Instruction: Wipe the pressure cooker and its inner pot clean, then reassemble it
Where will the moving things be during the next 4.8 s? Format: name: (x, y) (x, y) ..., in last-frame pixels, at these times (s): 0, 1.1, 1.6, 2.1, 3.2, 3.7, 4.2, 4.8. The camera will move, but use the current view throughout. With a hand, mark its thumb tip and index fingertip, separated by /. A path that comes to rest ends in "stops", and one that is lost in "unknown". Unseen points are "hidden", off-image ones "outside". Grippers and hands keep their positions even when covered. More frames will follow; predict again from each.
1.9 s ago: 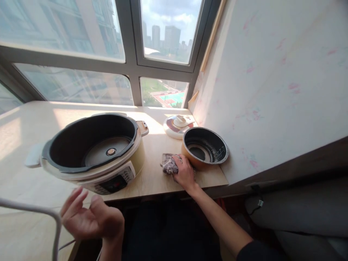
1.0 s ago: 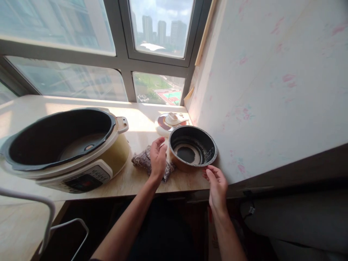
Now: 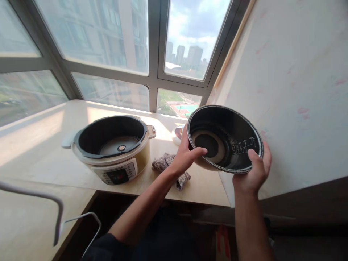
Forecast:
cream and gold pressure cooker body: (113, 150) (113, 150) (113, 150) (113, 150) (113, 150) (115, 154) (130, 156) (165, 155)
black-lined inner pot: (224, 140) (82, 118) (102, 125) (110, 133) (109, 136) (110, 136) (128, 137) (165, 138)
left hand: (205, 149)/(197, 120) (29, 127)/(37, 101) (75, 133)/(75, 116) (85, 139)/(77, 127) (78, 148)/(72, 137) (72, 143)/(72, 145) (92, 145)/(92, 147) (135, 140)/(135, 141)
right hand: (249, 150)/(262, 140) (125, 117)/(134, 100) (137, 127)/(137, 116) (141, 134)/(140, 126) (137, 134)/(143, 123) (146, 126)/(146, 129) (161, 130)/(162, 129) (191, 134)/(193, 132)

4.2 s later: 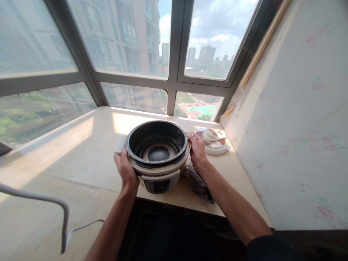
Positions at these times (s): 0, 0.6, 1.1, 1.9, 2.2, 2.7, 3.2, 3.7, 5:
cream and gold pressure cooker body: (158, 162) (195, 162) (192, 159) (194, 157) (193, 160) (192, 163) (187, 169) (183, 171) (190, 172)
black-lined inner pot: (157, 143) (195, 144) (193, 144) (193, 144) (193, 144) (193, 144) (193, 144) hidden hidden
white and maroon cooker lid: (213, 141) (213, 141) (213, 141) (208, 127) (217, 122) (226, 106) (198, 137) (192, 143) (195, 144)
left hand: (125, 150)/(125, 152) (164, 146)/(163, 147) (160, 136)/(159, 131) (160, 138)/(163, 136) (160, 138)/(163, 136) (160, 138)/(163, 135) (160, 139)/(164, 136) (160, 139)/(160, 133) (160, 139)/(158, 134)
right hand: (188, 134)/(187, 133) (222, 139)/(222, 137) (219, 129)/(219, 134) (210, 127)/(212, 127) (221, 109)/(224, 111) (229, 86)/(231, 88) (196, 117)/(200, 116) (186, 124)/(192, 123) (189, 128)/(192, 124)

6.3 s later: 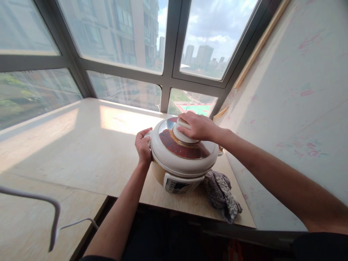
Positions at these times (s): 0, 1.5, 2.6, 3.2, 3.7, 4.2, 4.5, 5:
cream and gold pressure cooker body: (178, 174) (177, 174) (177, 175) (177, 176) (178, 176) (180, 178) (194, 180) (216, 177)
white and maroon cooker lid: (184, 144) (182, 145) (183, 146) (183, 145) (183, 144) (185, 146) (201, 148) (227, 146)
left hand: (149, 137)/(149, 132) (149, 137)/(149, 132) (148, 138)/(149, 133) (148, 139)/(149, 133) (148, 138)/(147, 131) (154, 138)/(156, 145) (169, 139)/(170, 146) (193, 137)/(194, 143)

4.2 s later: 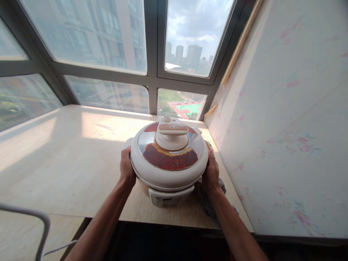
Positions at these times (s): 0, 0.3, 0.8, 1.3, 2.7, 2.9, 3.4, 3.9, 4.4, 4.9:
cream and gold pressure cooker body: (167, 188) (187, 188) (212, 181) (211, 180) (208, 183) stops
white and maroon cooker lid: (170, 152) (191, 152) (221, 147) stops
left hand: (134, 146)/(137, 153) (152, 146)/(153, 154) (180, 140)/(182, 147) (181, 142)/(181, 148) (152, 176)/(156, 174) (151, 176)/(155, 174) (152, 178)/(157, 175) (155, 178)/(158, 176) stops
right hand: (212, 150)/(199, 147) (230, 153)/(217, 147) (258, 154)/(245, 147) (247, 178)/(241, 169) (165, 193)/(160, 197) (161, 176)/(156, 177) (161, 178)/(156, 178) (161, 178)/(157, 179) stops

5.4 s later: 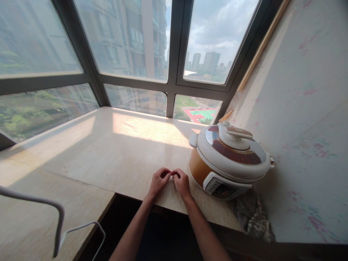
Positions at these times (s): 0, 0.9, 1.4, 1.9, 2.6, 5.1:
cream and gold pressure cooker body: (221, 177) (221, 177) (221, 177) (221, 177) (221, 175) (100, 156)
white and maroon cooker lid: (233, 149) (233, 149) (233, 149) (233, 149) (233, 147) (97, 127)
left hand: (170, 173)/(171, 174) (170, 172)/(171, 173) (171, 173)/(170, 174) (171, 173)/(170, 174) (193, 144)/(193, 145) (60, 149)/(56, 148)
right hand: (175, 175)/(171, 175) (175, 174)/(170, 173) (176, 179)/(172, 174) (221, 201)/(218, 206) (267, 164)/(257, 161) (129, 146)/(137, 134)

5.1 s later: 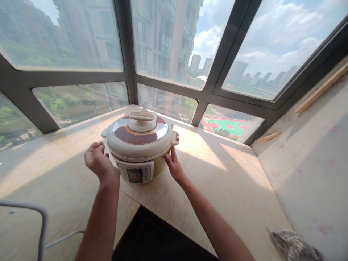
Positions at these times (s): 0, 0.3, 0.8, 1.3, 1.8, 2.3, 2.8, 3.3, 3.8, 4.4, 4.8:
left hand: (103, 148)/(99, 145) (137, 188)/(126, 185) (206, 200)/(209, 200) (216, 208)/(220, 210) (215, 209)/(221, 211) stops
right hand: (165, 156)/(171, 142) (168, 205)/(167, 183) (220, 211)/(215, 205) (227, 212)/(221, 209) stops

